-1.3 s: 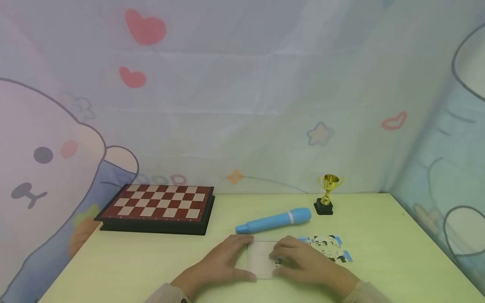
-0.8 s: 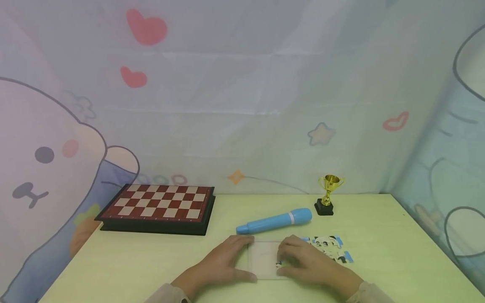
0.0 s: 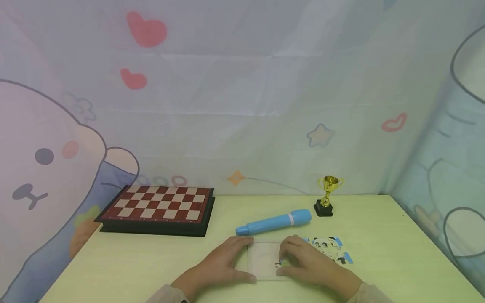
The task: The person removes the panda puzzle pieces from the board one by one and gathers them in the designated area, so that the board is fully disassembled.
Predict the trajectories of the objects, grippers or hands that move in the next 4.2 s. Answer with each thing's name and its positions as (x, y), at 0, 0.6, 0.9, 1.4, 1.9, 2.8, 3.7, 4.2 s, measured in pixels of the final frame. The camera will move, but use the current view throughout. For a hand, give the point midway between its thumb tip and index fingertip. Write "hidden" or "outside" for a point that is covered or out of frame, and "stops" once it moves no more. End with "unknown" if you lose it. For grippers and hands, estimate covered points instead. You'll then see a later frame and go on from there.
panda jigsaw puzzle piece: (280, 266) (279, 266) (280, 265) (280, 263) (281, 260) (339, 253) (355, 275) (355, 277)
right hand: (275, 258) (274, 257) (275, 257) (273, 257) (275, 259) (328, 248) (344, 264) (344, 265)

